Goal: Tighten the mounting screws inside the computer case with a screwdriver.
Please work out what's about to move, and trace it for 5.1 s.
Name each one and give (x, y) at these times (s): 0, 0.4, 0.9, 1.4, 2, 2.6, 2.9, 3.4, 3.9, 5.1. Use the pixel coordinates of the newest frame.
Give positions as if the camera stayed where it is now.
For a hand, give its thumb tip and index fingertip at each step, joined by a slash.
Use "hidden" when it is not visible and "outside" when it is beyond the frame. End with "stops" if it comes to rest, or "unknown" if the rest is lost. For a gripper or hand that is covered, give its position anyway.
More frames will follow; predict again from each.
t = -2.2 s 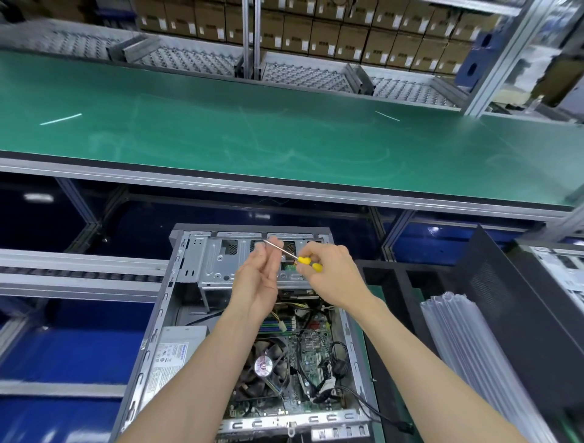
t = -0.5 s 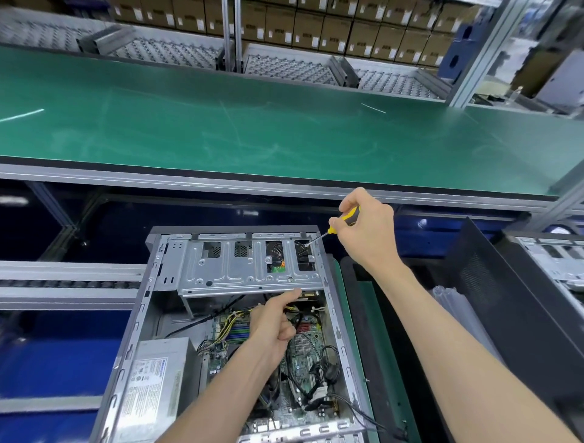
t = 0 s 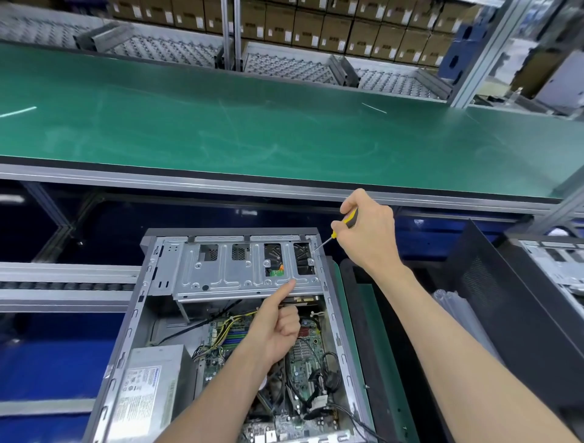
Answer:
yellow and black screwdriver: (337, 232) (334, 234) (326, 233) (319, 238) (317, 239) stops
small silver screw: (316, 250) (312, 259) stops
left hand: (296, 286)/(291, 285) (298, 290)/(289, 296) (300, 291)/(287, 298) (299, 292)/(288, 297) (299, 292)/(288, 296) (299, 292)/(286, 299) stops
right hand: (336, 221)/(344, 212) (332, 227)/(338, 217) (321, 227)/(326, 219) (312, 223)/(319, 218) (309, 218)/(320, 212) (316, 225)/(319, 219) (310, 223)/(314, 216) (317, 229)/(313, 220) (307, 220)/(315, 213) (320, 228)/(315, 217)

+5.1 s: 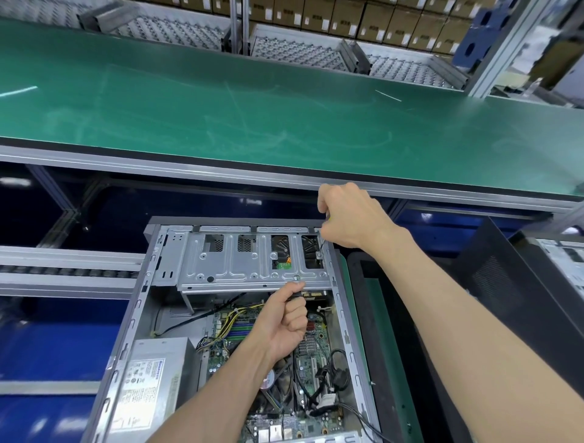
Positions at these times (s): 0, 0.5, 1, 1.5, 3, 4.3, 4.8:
right hand: (331, 221)/(326, 209) (323, 218)/(324, 210) (316, 210)/(326, 202) (321, 215)/(326, 206) (323, 215)/(327, 208) (326, 220)/(323, 209) (316, 214)/(329, 210)

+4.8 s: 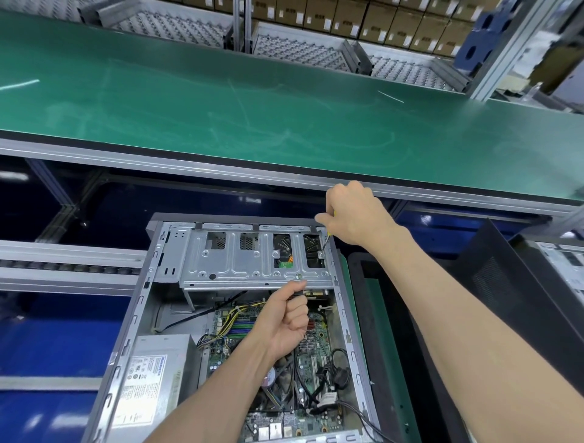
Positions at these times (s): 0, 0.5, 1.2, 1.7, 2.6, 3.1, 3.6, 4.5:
yellow and black screwdriver: (329, 229) (330, 223) (329, 222) (332, 224) (333, 221) (339, 225) (329, 268) (329, 263)
left hand: (309, 286)/(290, 296) (308, 286)/(291, 297) (309, 286)/(291, 297) (309, 286)/(290, 298) (309, 287)/(289, 299) (303, 287)/(301, 294) (272, 268)/(305, 264) (304, 270)/(320, 262)
right hand: (320, 213)/(332, 209) (317, 212)/(329, 203) (323, 216)/(331, 208) (318, 215)/(331, 206) (327, 216)/(331, 209) (337, 225)/(339, 221) (322, 279)/(319, 275) (305, 268)/(306, 281)

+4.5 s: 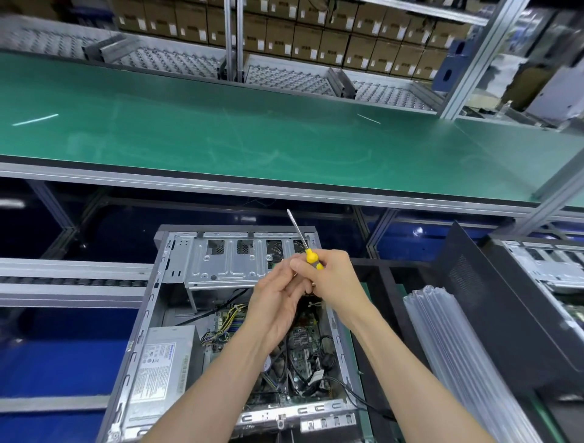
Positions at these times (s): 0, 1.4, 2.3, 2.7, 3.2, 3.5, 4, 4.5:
yellow and black screwdriver: (311, 256) (302, 264) (295, 229) (286, 231) (274, 228) (271, 233) (268, 233) (266, 233)
left hand: (292, 265)/(305, 258) (263, 242)/(274, 240) (277, 276)/(273, 277) (277, 281)/(273, 278) stops
right hand: (292, 261)/(292, 271) (304, 265)/(303, 253) (292, 217)/(299, 218) (282, 222)/(287, 220) (265, 220)/(272, 213) (266, 220)/(270, 216) (262, 215)/(269, 213) (268, 225)/(260, 216)

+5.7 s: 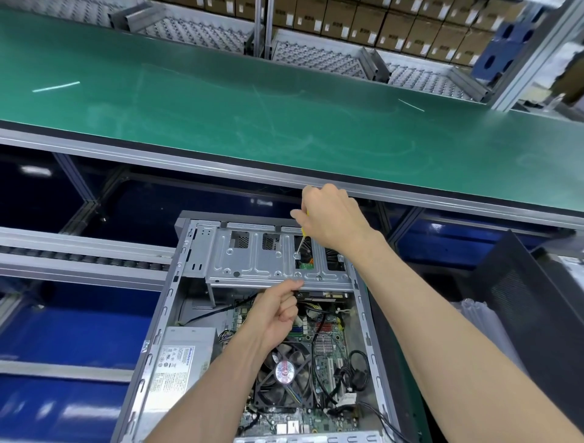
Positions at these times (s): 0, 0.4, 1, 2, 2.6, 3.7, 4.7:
yellow and black screwdriver: (304, 233) (301, 235) (304, 232) (342, 273) (357, 277) (366, 292) (380, 249)
small silver screw: hidden hidden hidden hidden hidden (322, 257) (356, 278)
left hand: (305, 285)/(302, 280) (305, 286)/(301, 280) (305, 286)/(300, 281) (275, 272)/(314, 272) (337, 276)/(339, 273) (318, 251)/(331, 256) (340, 287)/(330, 287)
right hand: (296, 208)/(308, 207) (295, 219)/(300, 208) (300, 214)/(306, 209) (332, 283)/(330, 279) (339, 281)/(339, 294) (360, 296)/(366, 286) (369, 248)/(377, 237)

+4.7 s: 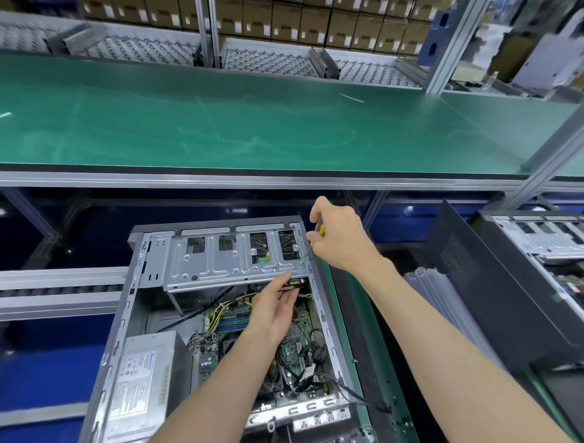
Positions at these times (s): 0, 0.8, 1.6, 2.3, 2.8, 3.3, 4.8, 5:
yellow and black screwdriver: (320, 232) (304, 228) (300, 235) (302, 235) (299, 231) (300, 230) (304, 237) (304, 230)
left hand: (294, 274)/(287, 276) (293, 274)/(281, 278) (292, 274)/(281, 277) (293, 274)/(275, 279) (292, 274)/(279, 279) (293, 274)/(278, 279) (277, 303)/(277, 294) (274, 304)/(266, 294)
right hand: (311, 232)/(315, 221) (307, 231)/(297, 222) (296, 224)/(302, 220) (295, 225)/(303, 218) (301, 231)/(293, 221) (300, 227)/(295, 218) (301, 226)/(304, 215) (303, 225)/(302, 215)

